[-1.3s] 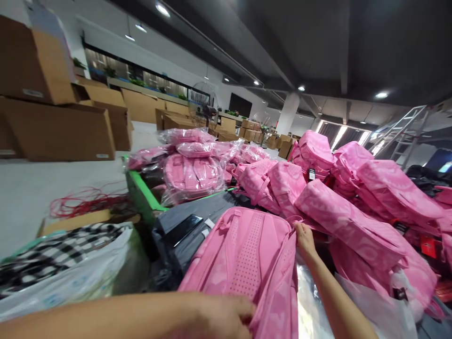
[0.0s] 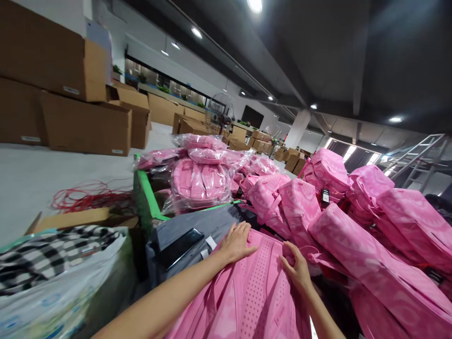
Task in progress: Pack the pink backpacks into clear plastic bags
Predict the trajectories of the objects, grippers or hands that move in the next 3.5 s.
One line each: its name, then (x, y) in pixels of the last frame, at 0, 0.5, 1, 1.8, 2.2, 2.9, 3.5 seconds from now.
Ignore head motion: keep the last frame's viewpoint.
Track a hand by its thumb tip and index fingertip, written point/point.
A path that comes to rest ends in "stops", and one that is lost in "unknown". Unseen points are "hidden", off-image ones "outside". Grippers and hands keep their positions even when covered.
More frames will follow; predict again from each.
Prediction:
pink backpack: (247, 292) outside (237, 331) outside (246, 333) (242, 338) outside
left hand: (254, 244)/(250, 225) (238, 282)/(246, 270) (268, 277)/(264, 254) (269, 333)/(265, 301) (257, 318)/(263, 297) outside/(265, 330) (261, 322)/(262, 279)
right hand: (282, 254)/(282, 243) (285, 302)/(281, 289) (277, 262)/(278, 261) (254, 299)/(259, 279) (258, 317)/(253, 300) (283, 317)/(270, 308) outside

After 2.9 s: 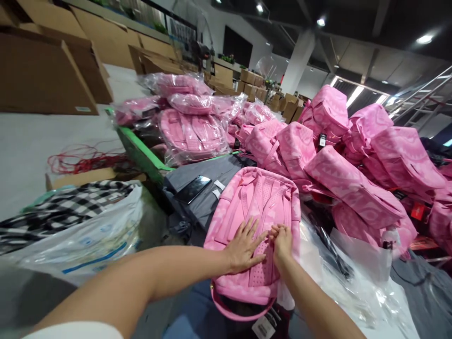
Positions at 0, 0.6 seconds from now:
left hand: (268, 256)/(269, 231) (266, 226)/(265, 205)
right hand: (282, 223)/(272, 220) (269, 243)/(263, 243)

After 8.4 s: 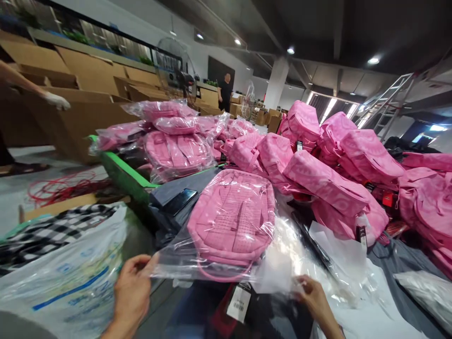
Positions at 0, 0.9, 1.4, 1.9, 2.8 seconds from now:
dark hang tag with barcode label: (239, 303) (234, 322) (239, 327) (243, 331) outside
white translucent tag wrapper: (274, 270) (277, 320) (259, 292) (274, 310) hidden
left hand: (165, 251)/(159, 258) (242, 296)/(239, 293) unknown
right hand: (293, 285)/(292, 277) outside outside/(261, 320) outside outside

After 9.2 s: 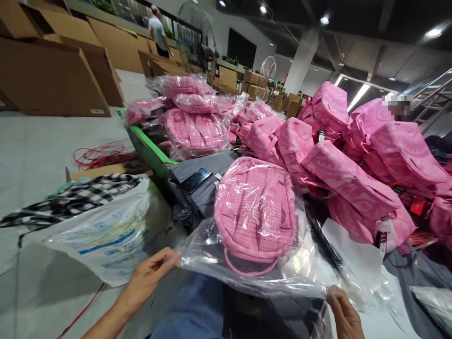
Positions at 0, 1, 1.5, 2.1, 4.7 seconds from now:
clear plastic bag: (254, 231) (253, 223) (255, 224) (256, 225) (251, 220)
left hand: (178, 259)/(175, 269) (246, 264)/(244, 252) (239, 263)/(237, 266) (243, 261)/(238, 266) (247, 247)/(232, 249)
right hand: (329, 298)/(328, 298) (327, 270)/(320, 275) (328, 271)/(321, 275) (329, 271)/(323, 274) outside

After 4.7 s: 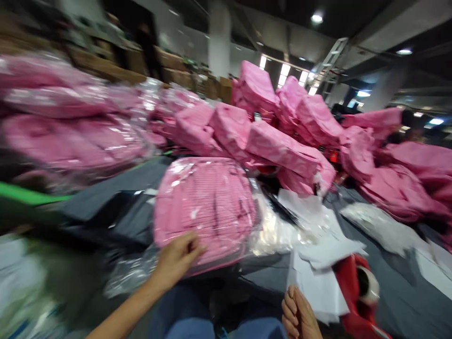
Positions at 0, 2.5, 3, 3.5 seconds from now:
left hand: (204, 245)/(188, 256) (173, 241)/(170, 250) (174, 240)/(167, 252) (173, 241)/(164, 250)

